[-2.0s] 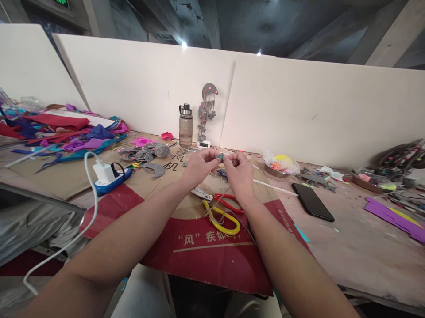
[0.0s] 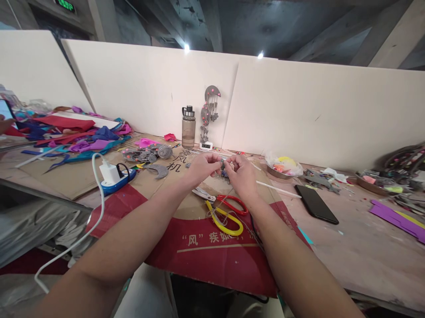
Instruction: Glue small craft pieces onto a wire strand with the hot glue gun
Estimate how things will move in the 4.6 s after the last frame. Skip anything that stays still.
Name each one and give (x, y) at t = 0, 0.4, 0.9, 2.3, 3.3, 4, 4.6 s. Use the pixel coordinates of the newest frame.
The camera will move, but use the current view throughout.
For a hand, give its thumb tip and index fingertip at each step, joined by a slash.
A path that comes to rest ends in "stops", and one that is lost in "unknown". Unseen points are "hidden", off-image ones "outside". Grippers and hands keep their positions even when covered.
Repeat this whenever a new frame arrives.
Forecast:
wire strand with teal craft piece: (222, 163) (222, 162) (226, 162) (236, 156) (231, 158) (225, 163) (224, 168)
left hand: (224, 165)/(222, 164) (223, 162)/(219, 162) (226, 167)/(225, 160) (218, 156)/(214, 163) (207, 157)/(204, 158) (207, 155)/(203, 156) (205, 152)/(202, 157)

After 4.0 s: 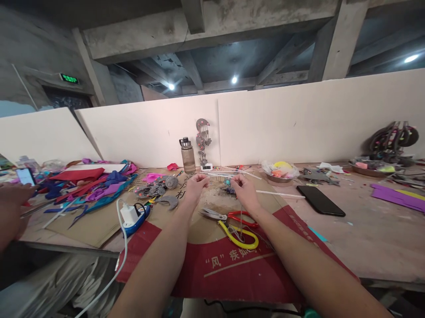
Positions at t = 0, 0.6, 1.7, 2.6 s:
left hand: (210, 178)/(207, 180) (207, 176)/(206, 181) (228, 183)/(225, 185) (228, 182)/(225, 184)

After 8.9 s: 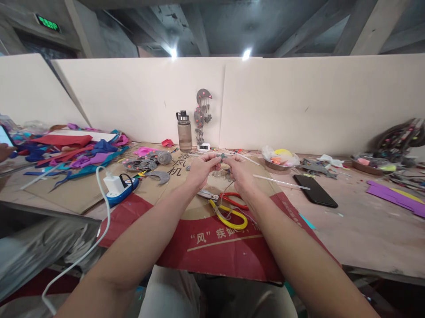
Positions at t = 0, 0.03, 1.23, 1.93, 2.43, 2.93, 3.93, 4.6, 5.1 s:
blue hot glue gun: (246, 174) (246, 174) (246, 174) (246, 174) (246, 174) (246, 174) (246, 174) (238, 174) (235, 147)
wire strand with teal craft piece: (222, 157) (223, 157) (222, 160) (222, 164) (220, 167) (221, 169) (215, 160) (205, 148) (201, 148)
left hand: (222, 159)/(221, 161) (222, 159)/(220, 161) (223, 161)/(221, 162) (209, 155)/(210, 155) (219, 167)/(222, 165) (220, 170)/(220, 171) (213, 162)/(213, 162) (205, 149)/(202, 149) (202, 148)/(198, 149)

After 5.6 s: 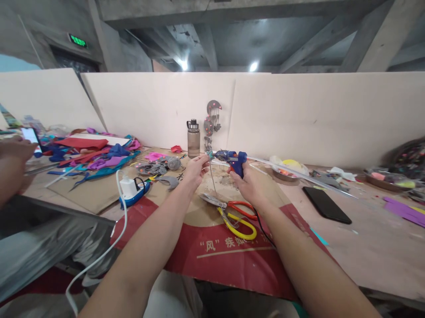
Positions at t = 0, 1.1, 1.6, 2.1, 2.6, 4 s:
blue hot glue gun: (235, 159) (234, 159) (243, 161) (234, 181) hidden hidden
wire strand with teal craft piece: (210, 156) (213, 157) (209, 156) (223, 162) (229, 167) (231, 172)
left hand: (212, 157)/(208, 157) (214, 158)/(210, 159) (211, 155)/(207, 156) (222, 163)/(221, 163) (229, 168)/(229, 168) (231, 177)/(232, 176)
right hand: (232, 171)/(232, 162) (232, 172)/(231, 162) (240, 172)/(236, 171) (234, 169)/(239, 169) (234, 170)/(234, 171) (234, 171)/(233, 173)

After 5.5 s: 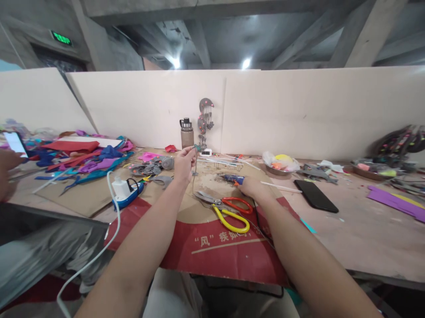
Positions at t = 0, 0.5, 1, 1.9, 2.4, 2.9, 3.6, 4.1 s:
blue hot glue gun: (235, 179) (238, 151) (234, 153) (226, 158) hidden hidden hidden hidden
wire strand with teal craft piece: (197, 150) (202, 152) (202, 152) (204, 155) (201, 153) (207, 155) (220, 161) (221, 163)
left hand: (198, 149)/(195, 150) (203, 153)/(201, 155) (205, 154)/(201, 155) (206, 154)/(203, 157) (203, 153)/(200, 155) (208, 155)/(205, 157) (218, 163)/(217, 164) (217, 164)/(217, 165)
right hand: (235, 181)/(244, 184) (234, 165)/(236, 157) unknown

